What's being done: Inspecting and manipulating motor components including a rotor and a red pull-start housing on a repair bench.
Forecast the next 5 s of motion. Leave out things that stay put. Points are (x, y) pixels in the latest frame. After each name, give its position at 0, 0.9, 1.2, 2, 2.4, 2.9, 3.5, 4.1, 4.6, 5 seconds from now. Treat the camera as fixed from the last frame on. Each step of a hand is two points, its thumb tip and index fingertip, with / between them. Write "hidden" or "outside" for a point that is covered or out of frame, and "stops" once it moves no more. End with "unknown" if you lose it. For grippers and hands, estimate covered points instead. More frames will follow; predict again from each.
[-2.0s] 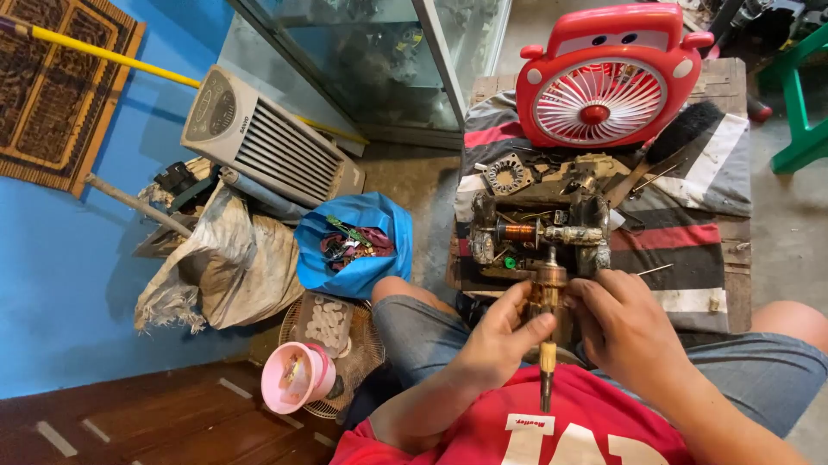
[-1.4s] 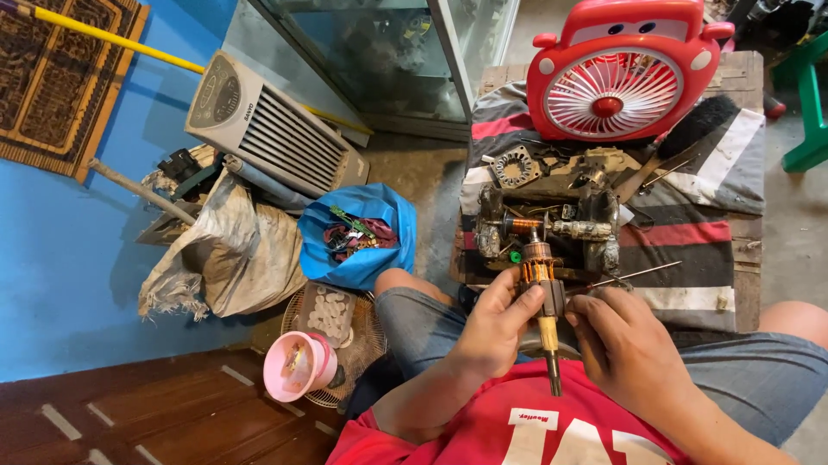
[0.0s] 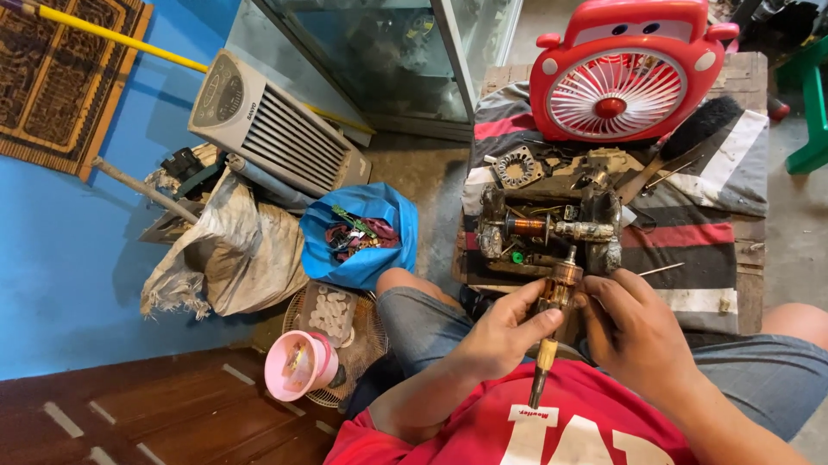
copper-wound motor rotor: (556, 310) (554, 313) (520, 284) (544, 311) (549, 317) (534, 310) (525, 294) (534, 299) (538, 303) (538, 296)
left hand: (561, 311)/(576, 288) (550, 303)/(569, 297) (509, 272)/(528, 267) (550, 304)/(564, 286) (553, 312)/(571, 306) (533, 293)/(553, 290) (522, 281)/(536, 278) (532, 293)/(551, 279) (539, 297)/(558, 278) (543, 297)/(554, 283)
right hand: (585, 301)/(579, 286) (591, 298)/(591, 287) (585, 316)/(584, 310) (584, 294)/(586, 287) (591, 286)/(594, 284) (592, 298)/(591, 294) (581, 313)/(584, 307) (565, 309)/(575, 297) (566, 303)/(581, 320) (564, 312)/(589, 342)

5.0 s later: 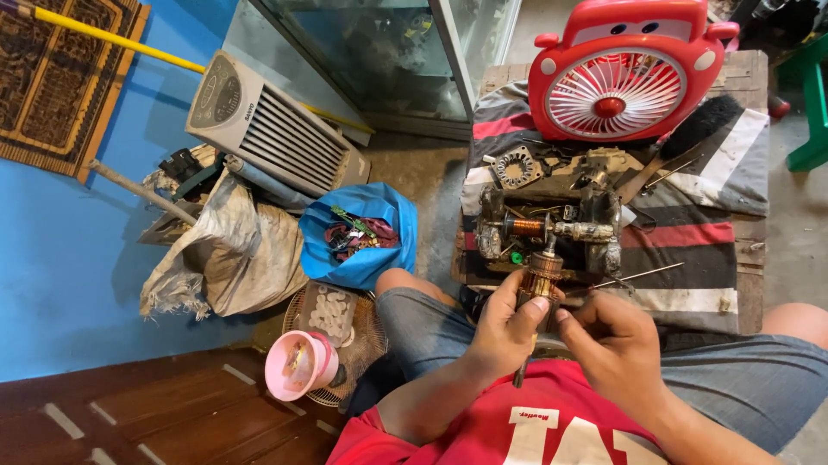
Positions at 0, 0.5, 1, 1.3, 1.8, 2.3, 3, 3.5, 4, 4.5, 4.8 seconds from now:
copper-wound motor rotor: (537, 297) (531, 291) (518, 238) (520, 228) (521, 247) (523, 235) (516, 241) (507, 229) hidden hidden hidden
red car-shaped plastic fan: (618, 76) (618, 76) (618, 76) (618, 76) (618, 76) (618, 76) (618, 76) (615, 93) (594, 169) (562, 181) (554, 208)
left hand: (542, 298)/(553, 284) (529, 279)/(537, 275) (532, 243)/(518, 230) (545, 237)/(504, 213) (550, 253)/(497, 237) (555, 249)/(491, 214) (545, 263)/(472, 216) (574, 228)/(558, 204) (555, 225)/(539, 217) (484, 242)/(483, 236) (459, 225)/(474, 211)
right hand: (563, 314)/(589, 343) (549, 313)/(570, 338) (543, 286)/(544, 287) (554, 298)/(554, 280) (561, 296)/(559, 280) (566, 280)/(560, 261) (630, 82)/outside (633, 127)/(660, 93) (574, 257)/(590, 256) (536, 286)/(543, 260) (691, 194)/(739, 165)

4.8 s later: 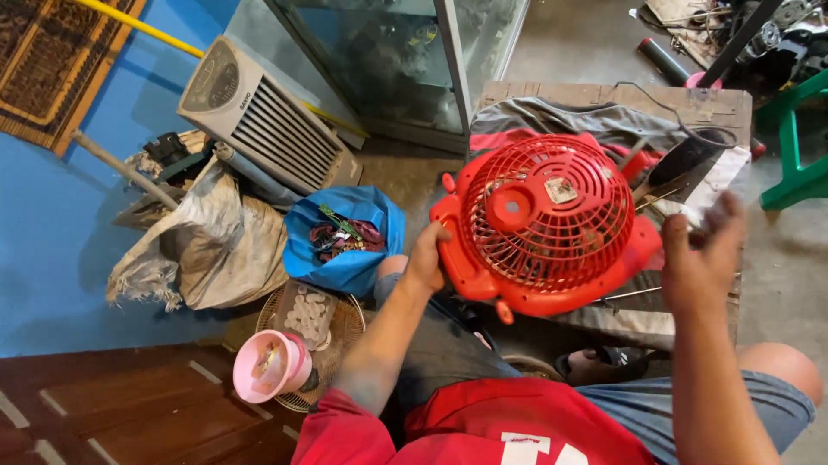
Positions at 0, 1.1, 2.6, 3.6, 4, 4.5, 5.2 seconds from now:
red car-shaped plastic fan: (546, 222) (553, 215) (570, 219) stops
long thin screwdriver: hidden hidden (631, 294) (760, 363) (758, 325) (717, 326) (687, 326)
left hand: (451, 232)/(467, 220) (578, 273)/(538, 161) (595, 264)/(580, 173) (589, 255)/(576, 175) (583, 259)/(569, 178) stops
right hand: (678, 218)/(724, 194) (620, 252)/(637, 207) (574, 325)/(577, 324) (827, 389)/(806, 366) outside (777, 336)/(788, 328) (705, 331)/(728, 329)

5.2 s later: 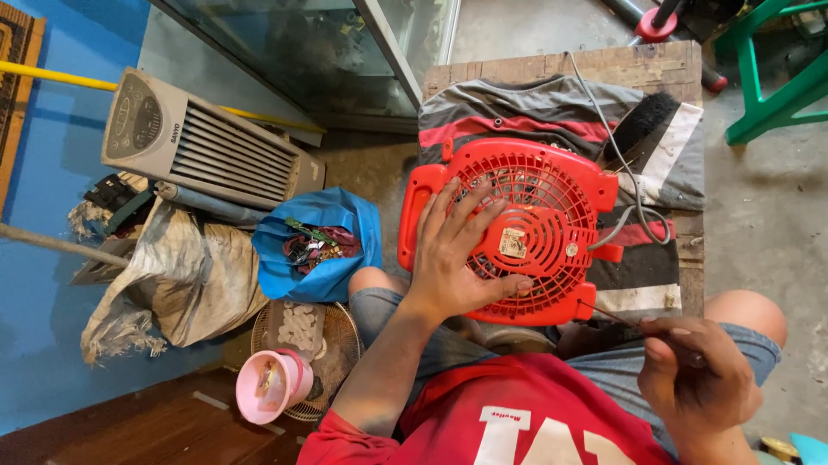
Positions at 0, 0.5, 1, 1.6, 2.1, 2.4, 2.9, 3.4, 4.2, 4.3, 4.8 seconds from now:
long thin screwdriver: (643, 329) (654, 321) (640, 322) (641, 322) (630, 325) (633, 324) (636, 324) (655, 322) (619, 315) stops
right hand: (657, 341)/(679, 336) (668, 328)/(682, 319) (641, 331)/(676, 314) (654, 336)/(674, 326) (631, 338)/(657, 335) (651, 343)/(696, 321) (645, 335)/(674, 333) (689, 339)/(726, 334) (612, 329)/(635, 312) (608, 337)/(627, 330) (640, 366)/(620, 337)

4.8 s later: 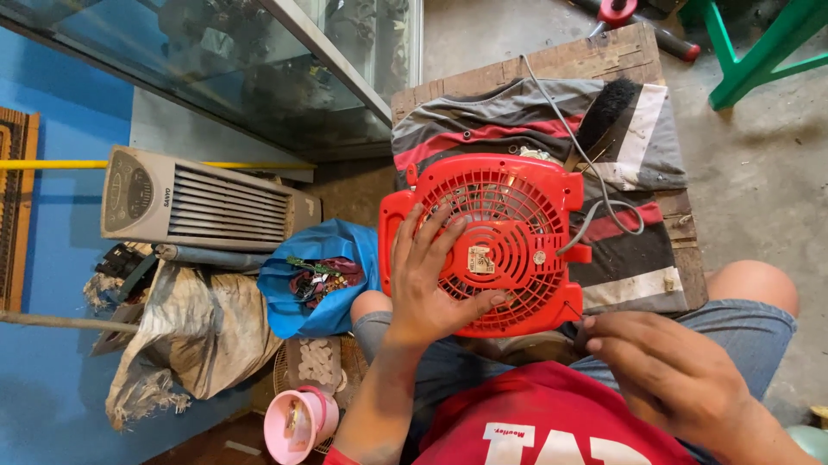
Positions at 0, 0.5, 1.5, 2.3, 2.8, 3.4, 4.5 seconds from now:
red car-shaped plastic fan: (483, 248) (483, 248) (483, 248) (483, 248) (485, 250) (489, 220) (487, 244)
long thin screwdriver: (586, 319) (602, 319) (604, 317) hidden hidden hidden hidden
left hand: (504, 296)/(463, 223) (504, 298)/(464, 222) (503, 295)/(464, 221) (502, 297)/(463, 224) (438, 292)/(416, 240) (371, 208)/(376, 212) (535, 290)/(478, 193)
right hand: (616, 373)/(592, 345) (614, 338)/(634, 324) (654, 351)/(638, 336) (792, 323)/(773, 302) (562, 176)/(559, 167) (596, 203)/(604, 227) (568, 292)/(559, 291)

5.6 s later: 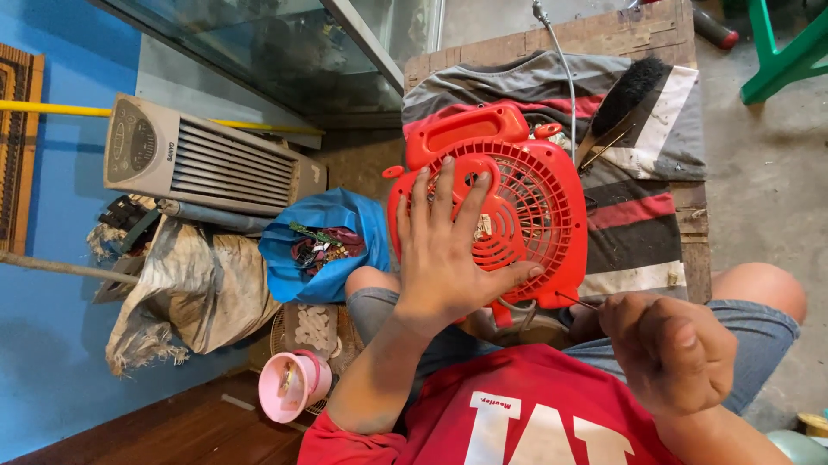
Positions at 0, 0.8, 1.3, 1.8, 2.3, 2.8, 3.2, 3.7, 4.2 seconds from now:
red car-shaped plastic fan: (490, 217) (490, 217) (490, 217) (490, 217) (490, 217) (490, 217) (490, 217) (477, 221) (465, 224)
long thin screwdriver: (596, 307) (593, 306) (591, 315) (577, 299) (551, 289) (557, 306) (561, 320) (565, 315) (587, 309)
left hand: (537, 268)/(487, 172) (535, 267)/(483, 170) (533, 269)/(483, 172) (539, 265)/(486, 170) (536, 264)/(484, 168) (536, 267)/(480, 172) (534, 276)/(480, 179) (524, 268)/(480, 207) (523, 261)/(480, 203)
right hand: (682, 329)/(663, 360) (604, 324)/(641, 295) (616, 336)/(645, 327) (633, 344)/(612, 342) (606, 312)/(601, 350) (593, 290)/(598, 313) (616, 360)/(593, 380) (654, 380)/(630, 327) (692, 343)/(661, 323)

